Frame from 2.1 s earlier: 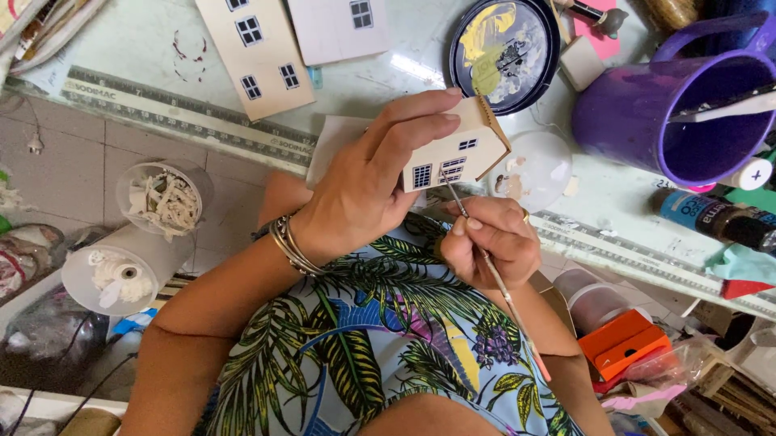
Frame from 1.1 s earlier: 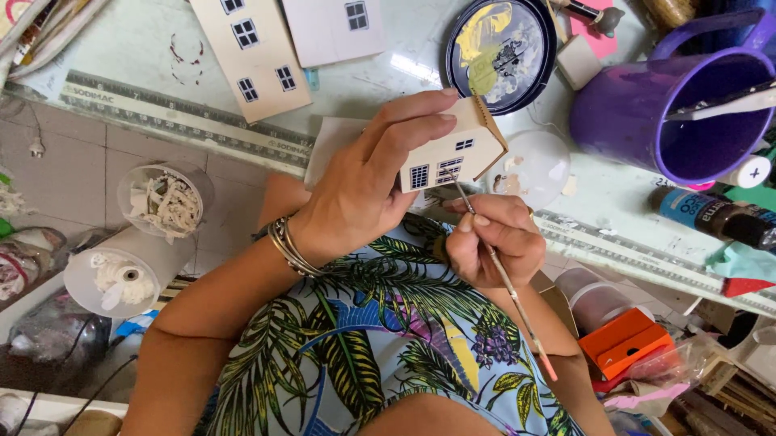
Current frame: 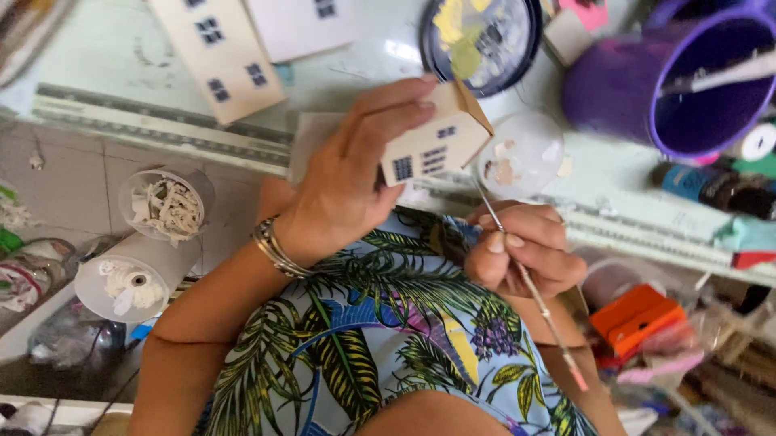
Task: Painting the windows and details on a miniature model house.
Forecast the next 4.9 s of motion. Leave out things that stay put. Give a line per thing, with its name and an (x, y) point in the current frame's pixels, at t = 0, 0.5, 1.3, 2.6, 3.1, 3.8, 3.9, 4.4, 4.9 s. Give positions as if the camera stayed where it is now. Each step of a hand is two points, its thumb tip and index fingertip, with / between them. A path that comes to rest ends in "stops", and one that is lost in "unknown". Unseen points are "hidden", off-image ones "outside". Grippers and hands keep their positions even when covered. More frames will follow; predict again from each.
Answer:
thin paintbrush with pink end: (529, 281) (573, 273) (567, 281) (509, 268) (510, 271) (518, 270) (520, 271) (531, 265) (524, 271)
left hand: (416, 162)/(418, 104) (429, 151)/(434, 110) (426, 151)/(423, 104) (386, 168)/(417, 110) (389, 168)/(415, 109) (387, 164)/(417, 108) (384, 167)/(416, 110) (386, 168)/(417, 106) (391, 166)/(417, 106)
right hand: (497, 237)/(520, 244) (533, 213)/(544, 224) (531, 225)/(546, 239) (454, 205)/(468, 219) (452, 207)/(471, 215) (460, 203)/(485, 211) (463, 202)/(487, 213) (474, 196)/(498, 210) (461, 204)/(482, 215)

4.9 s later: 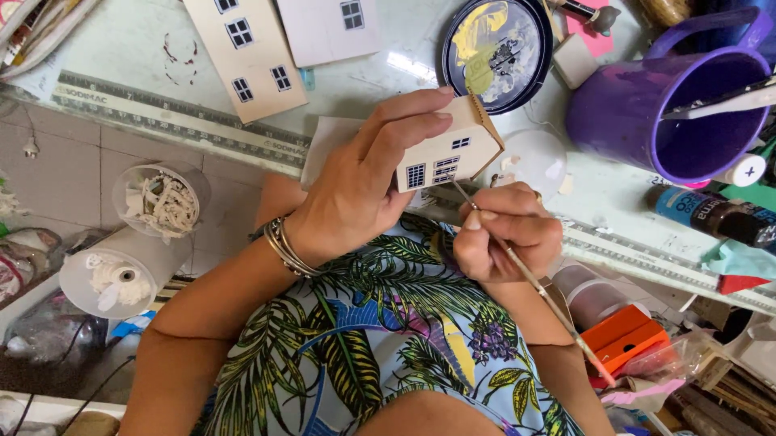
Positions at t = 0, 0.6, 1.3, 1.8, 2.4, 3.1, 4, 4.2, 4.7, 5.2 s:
small cream model house with brown roof: (446, 147) (448, 147) (447, 148) (447, 148) (463, 145) (458, 141) (452, 142) stops
thin paintbrush with pink end: (531, 280) (532, 280) (544, 275) (546, 275) (746, 250) (645, 265) (607, 238) (611, 236) (613, 244) (613, 254)
left hand: (407, 174)/(441, 118) (404, 172)/(444, 121) (410, 178)/(440, 121) (410, 176)/(441, 120) (435, 168)/(462, 121) (440, 167)/(449, 117) (429, 164)/(444, 117) stops
right hand: (473, 214)/(492, 225) (472, 212)/(499, 222) (492, 205)/(511, 220) (495, 206)/(516, 222) (735, 188)/(733, 194) (588, 220)/(588, 222) (555, 207)/(559, 205) (566, 210)/(569, 208) (559, 217)/(562, 218) (564, 220)/(562, 223)

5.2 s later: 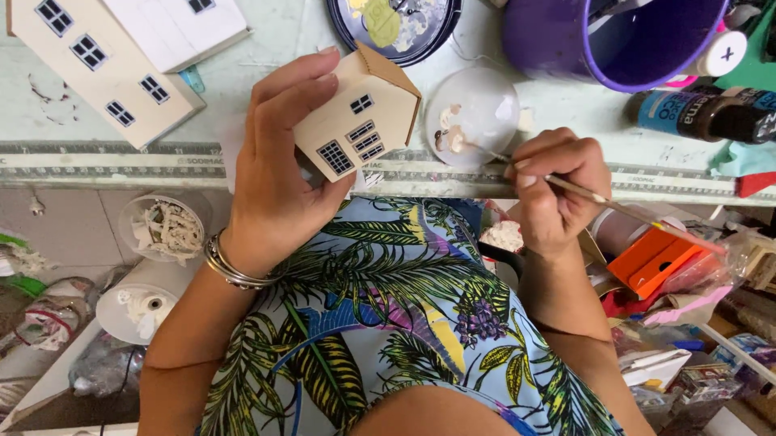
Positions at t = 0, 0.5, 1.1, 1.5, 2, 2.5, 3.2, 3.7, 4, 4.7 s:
thin paintbrush with pink end: (592, 196) (576, 198) (593, 201) (583, 208) (584, 192) (580, 198) (589, 204) (581, 206) (572, 210) (573, 210)
right hand: (527, 169)/(527, 172) (512, 177)/(517, 172) (524, 174)/(526, 178) (511, 183)/(513, 183) (526, 162)/(542, 166) (519, 166)/(535, 169) (527, 166)/(547, 172) (513, 172)/(531, 180) (511, 169)/(532, 173) (516, 177)/(532, 174)

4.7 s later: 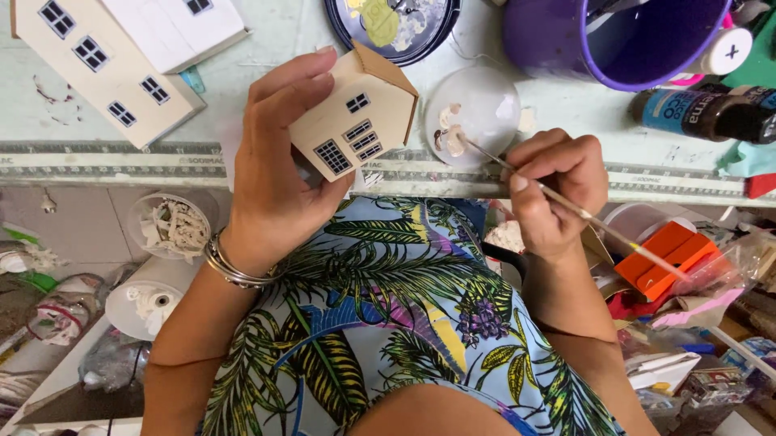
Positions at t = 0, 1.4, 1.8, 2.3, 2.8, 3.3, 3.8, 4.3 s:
thin paintbrush with pink end: (575, 208) (581, 216) (566, 215) (556, 214) (576, 217) (575, 217) (558, 211) (571, 215)
right hand: (517, 175)/(533, 173) (525, 175)/(545, 177) (504, 180)/(526, 179) (493, 180)/(511, 179) (522, 175)/(537, 178) (516, 176)/(526, 183) (500, 174)/(518, 178) (507, 179)/(529, 182)

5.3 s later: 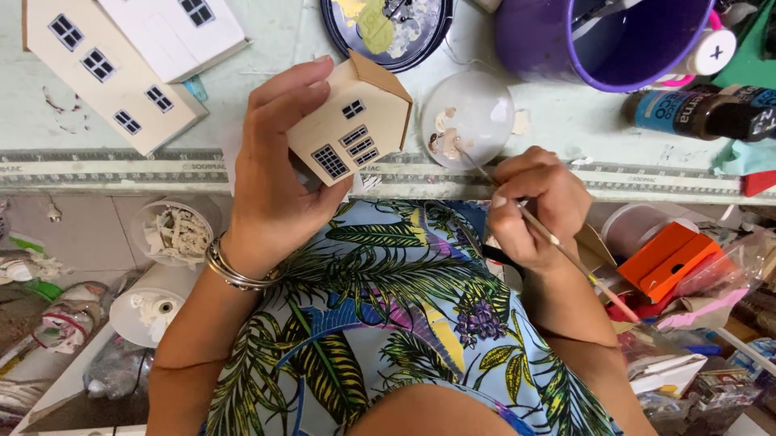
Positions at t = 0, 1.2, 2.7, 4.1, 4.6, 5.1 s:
small cream model house with brown roof: (349, 117) (354, 119) (351, 119) (344, 129) (344, 135) (348, 135)
thin paintbrush with pink end: (548, 235) (635, 214) (580, 211) (604, 212) (564, 236) (471, 260)
left hand: (343, 158)/(318, 94) (352, 161)/(323, 94) (347, 159)/(319, 99) (341, 168)/(307, 98) (333, 172)/(313, 108) (346, 166)/(316, 113)
right hand: (500, 190)/(505, 195) (574, 184)/(551, 203) (528, 183)/(527, 185) (580, 183)/(549, 181) (511, 204)/(517, 191) (406, 213)/(428, 218)

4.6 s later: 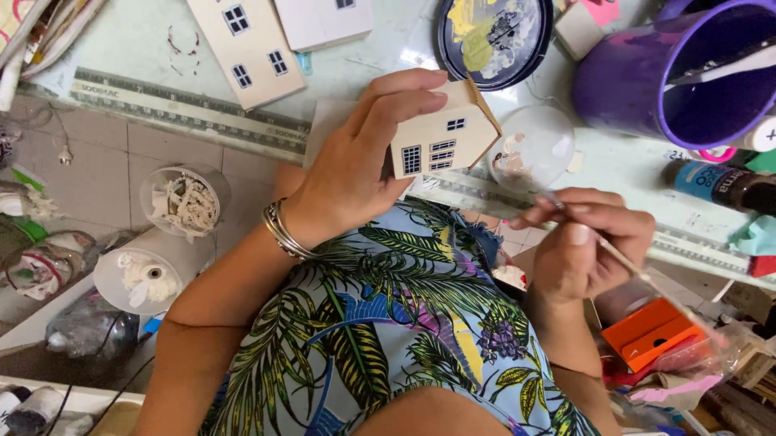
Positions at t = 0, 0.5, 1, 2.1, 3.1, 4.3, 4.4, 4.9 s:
thin paintbrush with pink end: (621, 259) (537, 264) (509, 262) (504, 262) (510, 262) (505, 256) stops
right hand: (576, 224)/(581, 214) (484, 212)/(499, 221) (467, 206)/(477, 216) (463, 200)/(466, 215) (470, 202)/(486, 213) (467, 204)/(484, 209) (466, 204)/(478, 209) (469, 205)/(485, 210)

